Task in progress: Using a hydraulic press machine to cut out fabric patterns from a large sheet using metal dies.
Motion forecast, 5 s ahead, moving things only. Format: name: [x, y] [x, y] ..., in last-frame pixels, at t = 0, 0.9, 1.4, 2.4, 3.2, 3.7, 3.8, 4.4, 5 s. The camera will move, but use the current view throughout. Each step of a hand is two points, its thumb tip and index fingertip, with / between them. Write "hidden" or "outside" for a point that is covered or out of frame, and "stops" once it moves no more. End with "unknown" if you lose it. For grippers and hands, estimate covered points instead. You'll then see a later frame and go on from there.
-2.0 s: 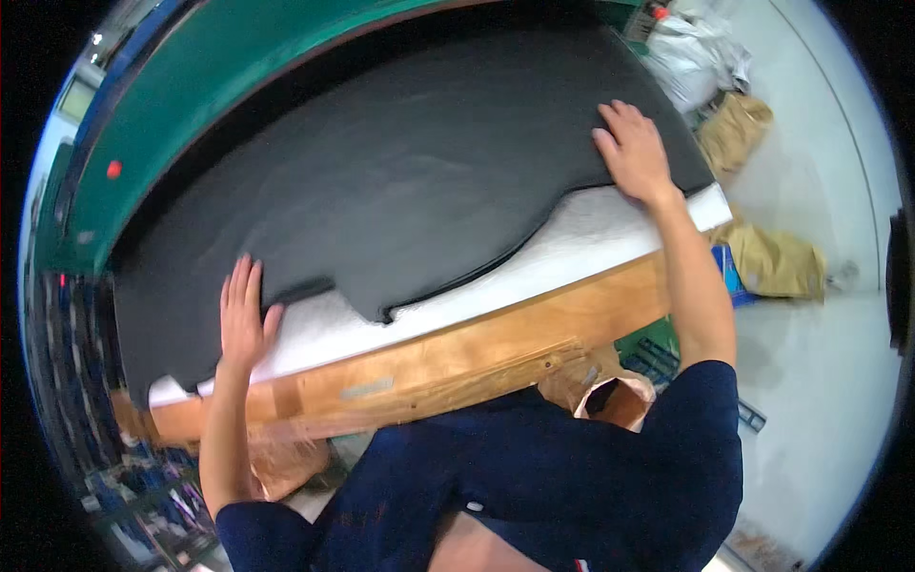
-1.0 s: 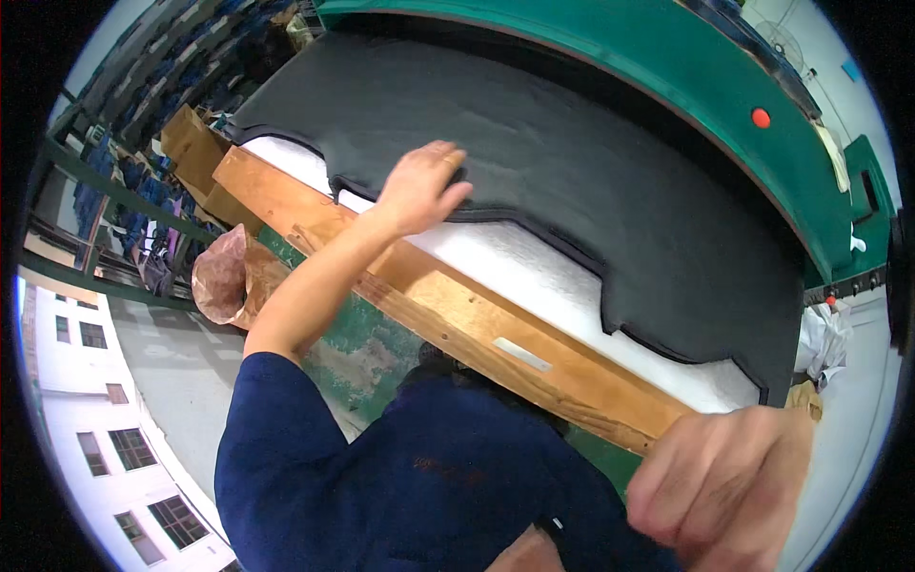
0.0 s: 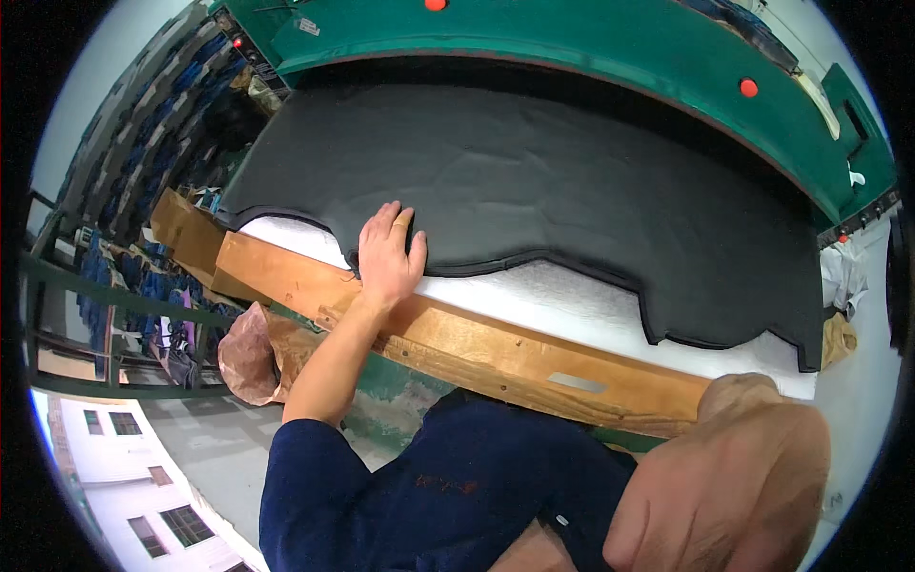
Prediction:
blue metal cutting die with crossbars: hidden hidden outside outside outside [812, 249] [826, 235] [746, 266] [733, 252]
left hand: [418, 236]/[407, 211] [413, 95]/[402, 64] outside outside unknown

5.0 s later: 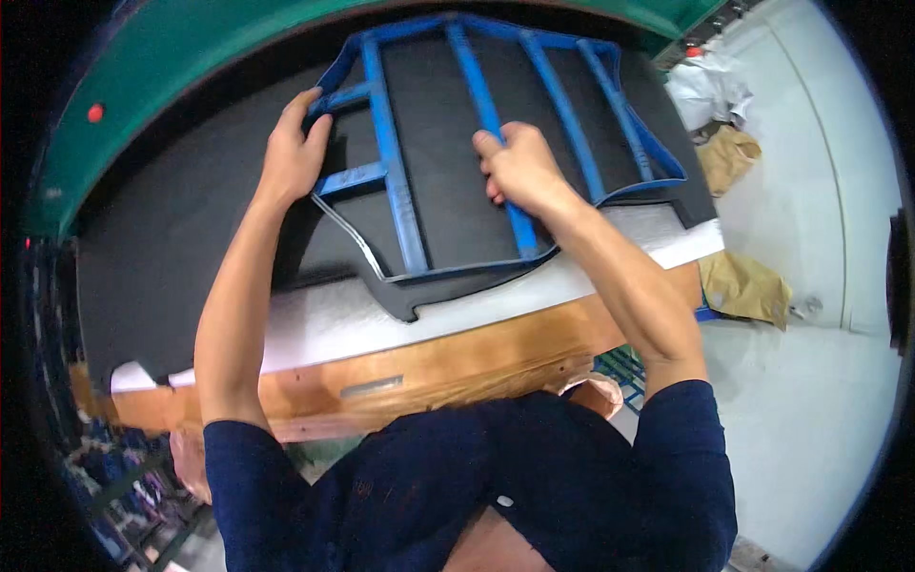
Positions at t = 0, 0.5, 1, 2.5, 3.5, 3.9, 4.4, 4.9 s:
blue metal cutting die with crossbars: [493, 136] [493, 142] [480, 126] [492, 107] [479, 130] [477, 136] [464, 139] [460, 138]
left hand: [320, 120]/[312, 92] [306, 143]/[290, 113] [299, 148]/[289, 118] [329, 148]/[302, 124] [298, 174]/[282, 148] [290, 177]/[279, 150] [281, 186]/[272, 156] [279, 181]/[273, 147]
right hand: [476, 137]/[485, 158] [544, 104]/[564, 95] [547, 112]/[558, 111] [555, 98]/[567, 102] [529, 110]/[543, 116] [525, 108]/[540, 118] [520, 111]/[532, 122] [520, 112]/[530, 117]

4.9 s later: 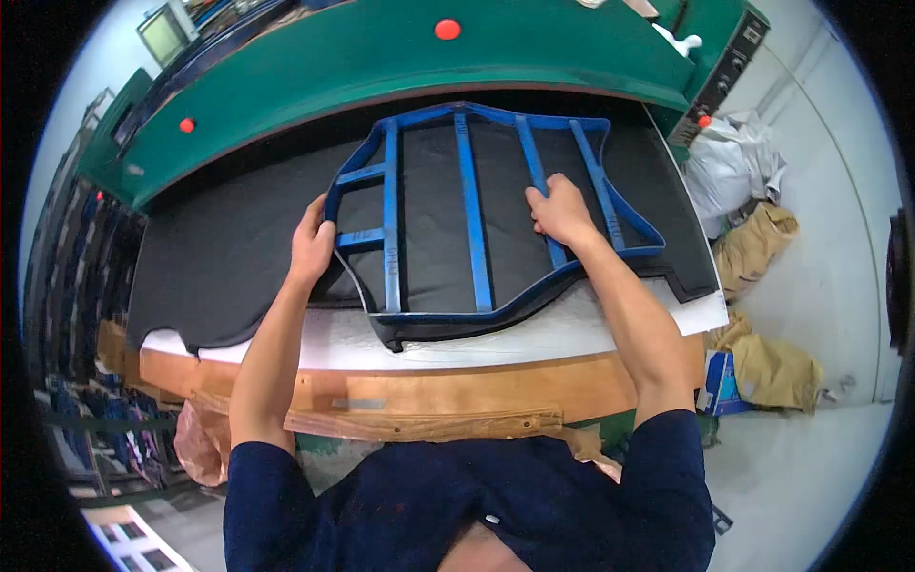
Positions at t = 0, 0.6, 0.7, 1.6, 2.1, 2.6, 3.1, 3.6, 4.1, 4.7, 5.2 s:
blue metal cutting die with crossbars: [473, 210] [471, 209] [473, 208] [481, 200] [480, 204] [471, 206] [464, 200] [453, 199] [456, 206] [470, 209] [478, 206]
left hand: [325, 223]/[325, 196] [321, 218]/[322, 191] [326, 216]/[326, 190] [338, 210]/[332, 187] [338, 214]/[333, 191] [329, 210]/[325, 190] [322, 207]/[321, 188] [315, 205]/[315, 193] [318, 208]/[316, 195] [330, 205]/[325, 191] [335, 204]/[330, 189]
right hand: [527, 190]/[540, 195] [525, 192]/[534, 200] [529, 193]/[538, 202] [540, 189]/[549, 197] [540, 192]/[550, 200] [529, 192]/[540, 200] [520, 193]/[527, 203] [512, 193]/[523, 196] [517, 196]/[526, 208] [527, 196]/[536, 203] [534, 195]/[543, 201]

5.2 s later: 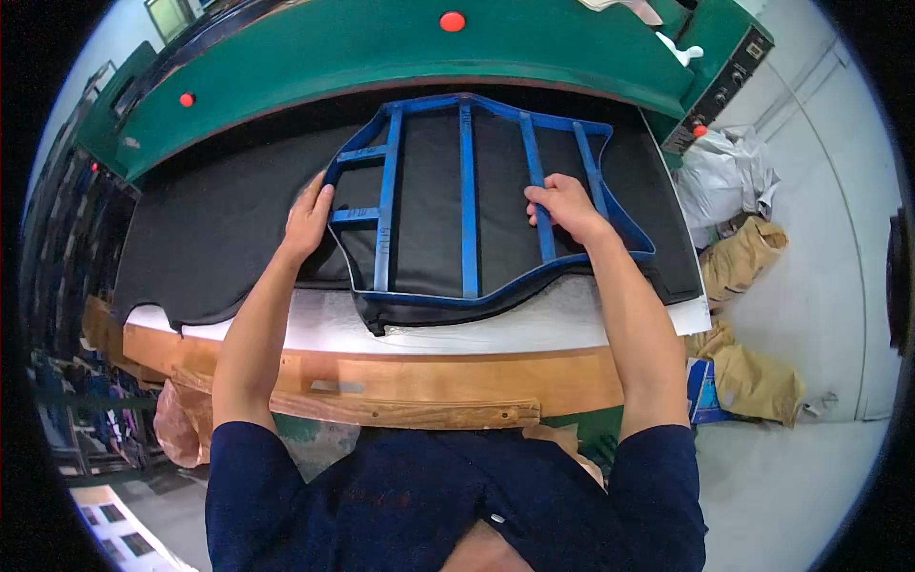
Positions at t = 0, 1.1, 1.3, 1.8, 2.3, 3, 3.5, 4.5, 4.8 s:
blue metal cutting die with crossbars: [469, 197] [476, 196] [476, 199] [461, 200] [457, 193] [429, 109] stops
wooden sliding tray with white cutting board: [336, 368] [336, 368] [336, 368] [336, 368] [336, 368] [334, 359] [338, 371] [347, 212] [341, 203]
large black fabric sheet: [286, 193] [286, 193] [286, 193] [286, 193] [286, 193] [281, 225] [314, 219] [309, 128] [307, 134]
left hand: [327, 187]/[323, 172] [331, 196]/[328, 186] [333, 196]/[329, 184] [320, 198]/[316, 187] [321, 194]/[318, 184] [312, 378]/[305, 365] [291, 384]/[290, 376] [304, 222]/[302, 233] [306, 224]/[304, 227]
right hand: [525, 191]/[533, 197] [528, 184]/[529, 191] [530, 184]/[533, 191] [521, 185]/[527, 191] [524, 185]/[533, 195] [515, 393]/[521, 388] [518, 398]/[513, 400] [492, 215]/[495, 219] [484, 212]/[488, 212]

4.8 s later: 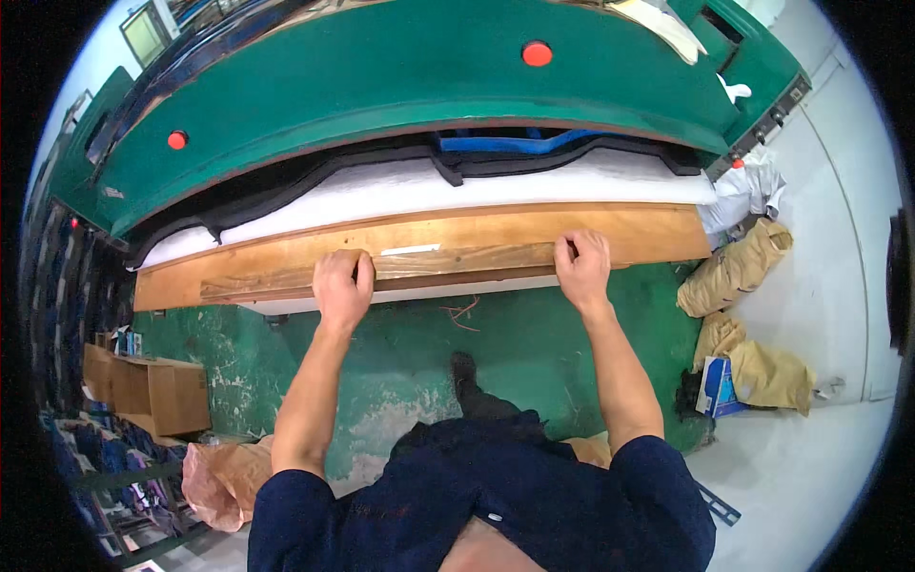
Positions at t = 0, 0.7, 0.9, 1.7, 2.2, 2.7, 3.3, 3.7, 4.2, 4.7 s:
wooden sliding tray with white cutting board: [400, 233] [375, 226] [375, 226] [375, 226] [375, 226] [390, 221] [416, 202] [420, 209] [408, 281] [420, 350]
large black fabric sheet: [365, 153] [263, 159] [263, 159] [263, 159] [263, 159] [260, 176] [353, 146] [345, 157] [322, 213] [341, 247]
left hand: [363, 258]/[360, 261] [186, 149]/[187, 151] [176, 139]/[178, 148] [191, 156]/[191, 165] [195, 154]/[194, 160] [359, 246]/[350, 227] [391, 230]/[375, 228] [391, 240]/[371, 242] [408, 339]/[385, 328] [420, 432]/[398, 418]
right hand: [561, 241]/[564, 241] [543, 86]/[550, 98] [529, 67]/[541, 74] [530, 98]/[543, 102] [518, 102]/[530, 105] [500, 203]/[505, 203] [492, 215]/[499, 222] [491, 234]/[500, 231] [517, 322]/[522, 317] [539, 400]/[544, 398]

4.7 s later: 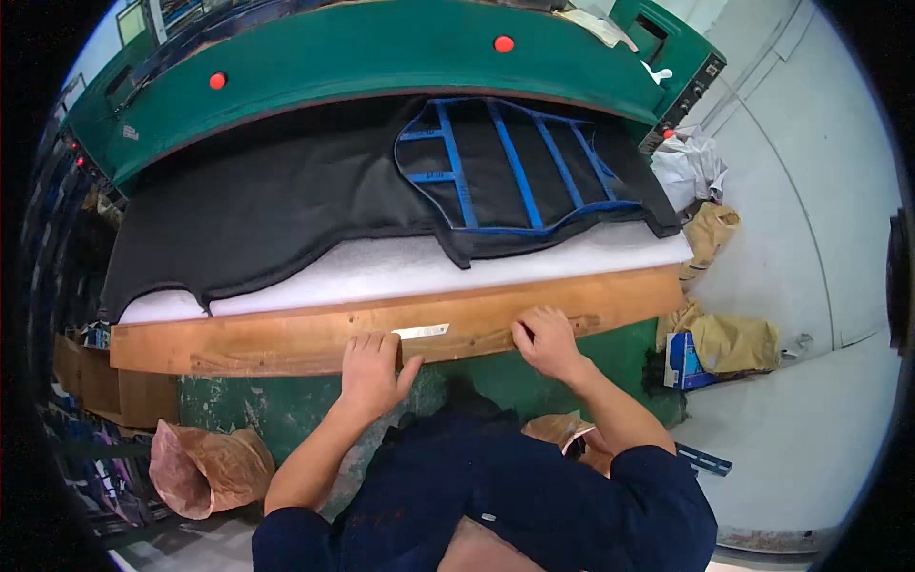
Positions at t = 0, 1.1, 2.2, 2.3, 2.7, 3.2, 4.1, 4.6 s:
blue metal cutting die with crossbars: [515, 162] [528, 179] [526, 177] [531, 172] [469, 169] [277, 203] [274, 207] [267, 214]
wooden sliding tray with white cutting board: [400, 315] [370, 384] stops
large black fabric sheet: [365, 172] [326, 212] stops
left hand: [415, 361]/[394, 349] [453, 189]/[432, 169] [458, 190]/[434, 167] [460, 186]/[439, 165] [393, 185]/[375, 161] [230, 223]/[224, 196] [234, 224]/[227, 195] [228, 231]/[223, 202]
right hand: [519, 324]/[523, 324] [568, 159]/[568, 154] [555, 184]/[565, 184] [560, 180]/[572, 179] [514, 178]/[525, 176] [340, 195]/[359, 190] [333, 199]/[352, 195] [329, 204]/[347, 199]

